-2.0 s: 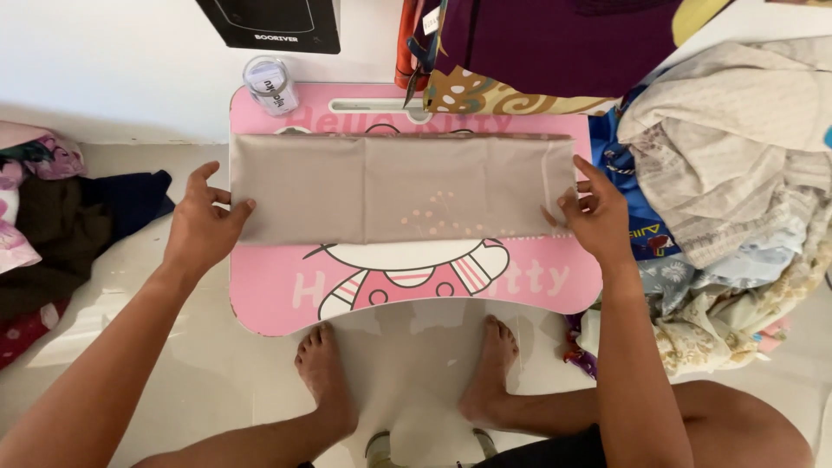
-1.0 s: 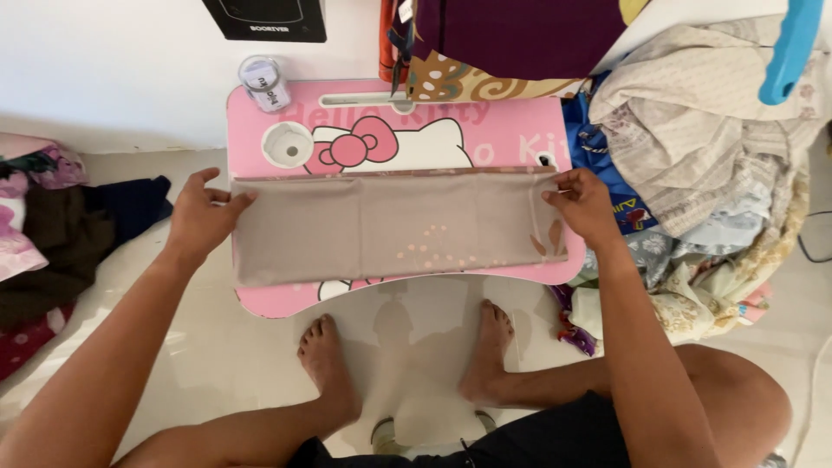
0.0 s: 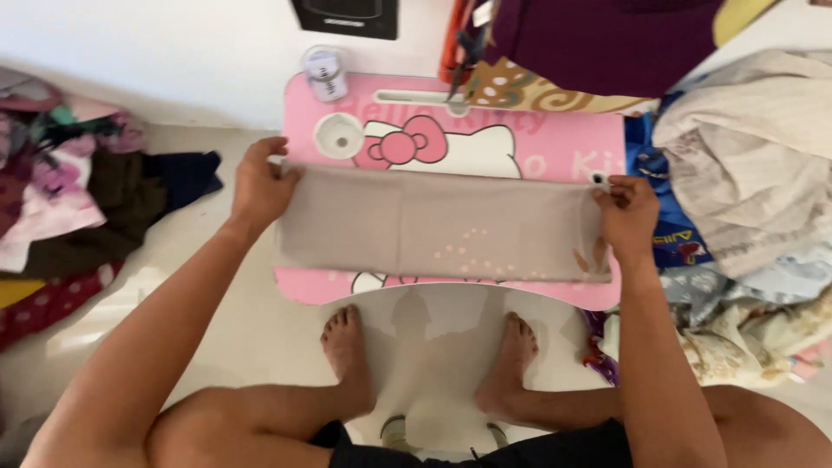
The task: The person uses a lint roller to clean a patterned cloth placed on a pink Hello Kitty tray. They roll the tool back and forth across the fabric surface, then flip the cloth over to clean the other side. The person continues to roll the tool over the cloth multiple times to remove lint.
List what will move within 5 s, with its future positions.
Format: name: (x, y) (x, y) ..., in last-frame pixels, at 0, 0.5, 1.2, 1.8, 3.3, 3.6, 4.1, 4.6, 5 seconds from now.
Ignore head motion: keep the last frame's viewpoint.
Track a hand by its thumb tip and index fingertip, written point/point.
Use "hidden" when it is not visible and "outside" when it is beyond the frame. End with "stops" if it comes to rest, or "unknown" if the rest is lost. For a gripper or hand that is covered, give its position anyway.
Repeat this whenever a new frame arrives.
folded beige patterned cloth: (445, 225) (420, 218) stops
blue-handled lint roller: outside outside outside outside (495, 212) (447, 204) (539, 180) (601, 192) (405, 210)
left hand: (298, 173)/(281, 145) (377, 246)/(367, 201) (331, 223)/(312, 179) (333, 210)/(312, 168) (375, 225)/(373, 175) (397, 237)/(392, 171) (402, 246)/(403, 168) (388, 246)/(382, 167) (299, 215)/(278, 158)
right hand: (595, 193)/(611, 182) (506, 225)/(521, 200) (522, 195)/(548, 159) (569, 193)/(601, 168) (526, 214)/(519, 188) (472, 208)/(467, 191) (563, 188)/(561, 170) (630, 205)/(629, 183) (440, 211)/(438, 192)

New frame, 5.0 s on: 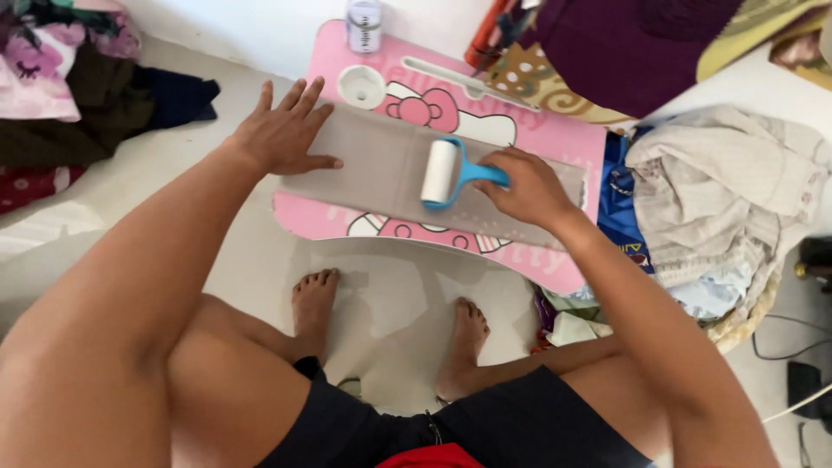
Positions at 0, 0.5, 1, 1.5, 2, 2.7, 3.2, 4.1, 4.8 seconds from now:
blue-handled lint roller: (462, 173) (398, 132) (344, 102) (346, 108) (317, 156) (400, 117) (535, 148) (597, 170) (542, 211)
left hand: (336, 163)/(325, 103) (312, 165)/(306, 105) (298, 163)/(280, 96) (282, 185)/(256, 158) (261, 152)/(250, 126) (348, 155)/(336, 114) (355, 158)/(344, 114) (438, 186)/(436, 137) (417, 209)/(426, 156)
right hand: (482, 185)/(483, 169) (406, 144)/(407, 127) (350, 113)/(350, 99) (350, 130)/(351, 111) (321, 170)/(319, 156) (406, 130)/(406, 108) (553, 155)/(553, 141) (627, 179)/(625, 163) (574, 228)/(571, 212)

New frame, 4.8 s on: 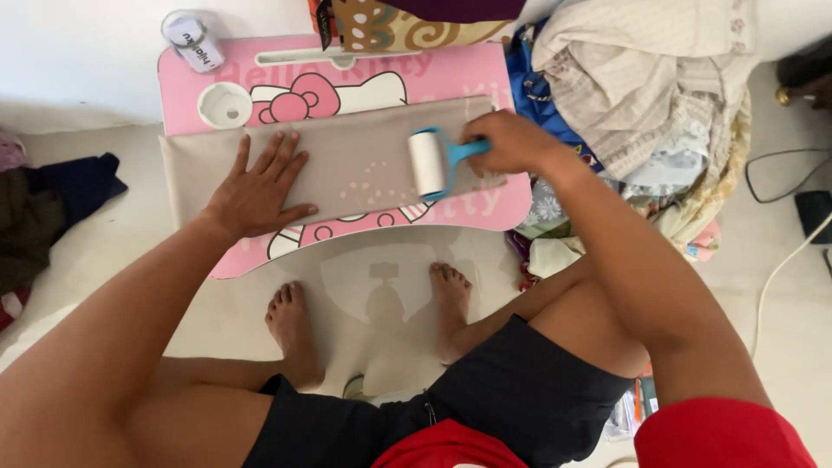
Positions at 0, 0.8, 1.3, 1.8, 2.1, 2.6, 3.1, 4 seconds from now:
blue-handled lint roller: (447, 157) (380, 177) (463, 167) (425, 106) (470, 97) (449, 105) (446, 103) (374, 124)
left hand: (313, 210)/(301, 153) (242, 194)/(214, 137) (313, 200)/(306, 148) (365, 177)/(356, 127) (364, 176)/(354, 127) (350, 168)/(338, 122) (342, 169)/(328, 120) (322, 162)/(310, 118)
right hand: (471, 165)/(465, 149) (405, 183)/(397, 166) (488, 170)/(480, 155) (450, 110)/(445, 94) (494, 102)/(492, 85) (478, 112)/(471, 92) (474, 108)/(468, 92) (399, 131)/(390, 112)

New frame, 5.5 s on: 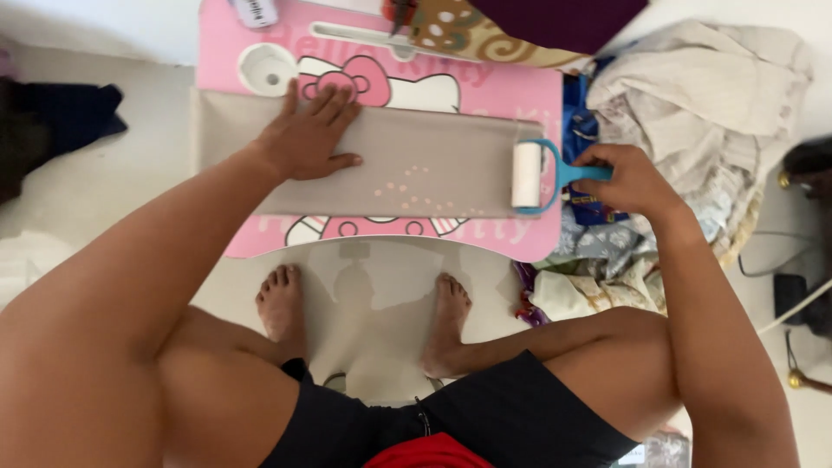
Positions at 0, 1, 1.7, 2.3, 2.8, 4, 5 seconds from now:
blue-handled lint roller: (555, 174) (555, 136) (418, 150) (285, 112) (214, 98) (140, 108) (457, 188)
left hand: (355, 158)/(354, 102) (351, 163)/(349, 104) (305, 141)/(298, 95) (240, 97)/(217, 59) (185, 85)/(164, 62) (129, 99)/(115, 73) (252, 195)/(243, 139)
right hand: (583, 190)/(577, 171) (582, 151)/(579, 130) (444, 166)/(435, 146) (315, 133)/(307, 110) (251, 120)/(243, 107) (172, 129)/(156, 97) (480, 198)/(466, 180)

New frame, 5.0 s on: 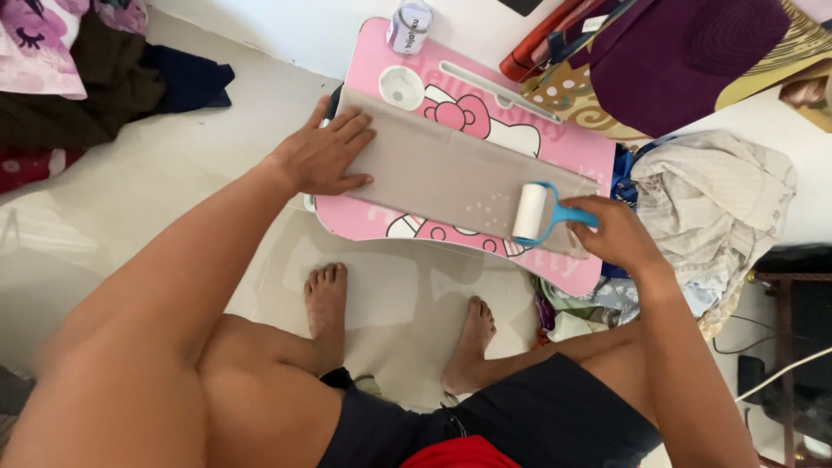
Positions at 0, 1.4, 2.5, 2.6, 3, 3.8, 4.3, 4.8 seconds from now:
blue-handled lint roller: (553, 213) (556, 204) (573, 162) (591, 164) (652, 187) (646, 240) (597, 180) (627, 189)
left hand: (369, 182)/(368, 132) (450, 203)/(456, 157) (478, 184)/(469, 138) (475, 185)/(475, 133) (474, 187)/(474, 132) (468, 183)/(467, 131) (493, 211)/(497, 175) (481, 210)/(495, 171)
right hand: (572, 225)/(562, 208) (557, 214)/(548, 198) (577, 173)/(571, 156) (603, 175)/(593, 154) (661, 202)/(657, 181) (651, 256)/(646, 240) (593, 192)/(592, 175) (635, 204)/(632, 184)

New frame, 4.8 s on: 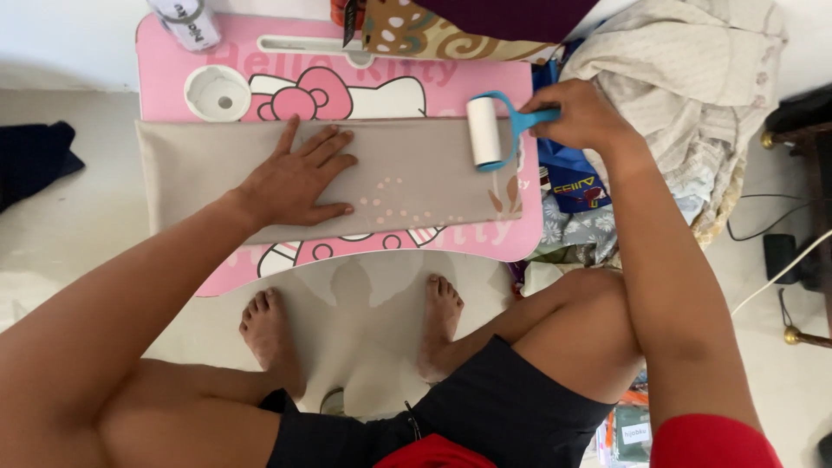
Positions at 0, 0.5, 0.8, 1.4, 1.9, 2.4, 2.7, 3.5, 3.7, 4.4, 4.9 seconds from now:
folded beige patterned cloth: (333, 178) (333, 178) (333, 178) (333, 178) (333, 178) (333, 178) (333, 178) (351, 180) (352, 182) (355, 184) (364, 92)
blue-handled lint roller: (508, 126) (555, 129) outside outside outside stops
left hand: (345, 208)/(349, 157) (340, 198)/(348, 152) (342, 190)/(345, 147) (354, 188)/(342, 154) (258, 165)/(238, 123) (197, 136)/(193, 109) (192, 133)/(190, 117) (195, 140)/(189, 120) (194, 145)/(184, 127) (164, 135)/(171, 123) (68, 65)/(70, 51)
right hand: (537, 134)/(528, 111) (592, 152)/(586, 121) (799, 42)/outside (721, 17)/outside outside (354, 232)/(346, 199) (423, 179)/(414, 141) (491, 146)/(487, 124) (488, 148)/(486, 134) (506, 145)/(511, 136) (581, 99)/(588, 83)

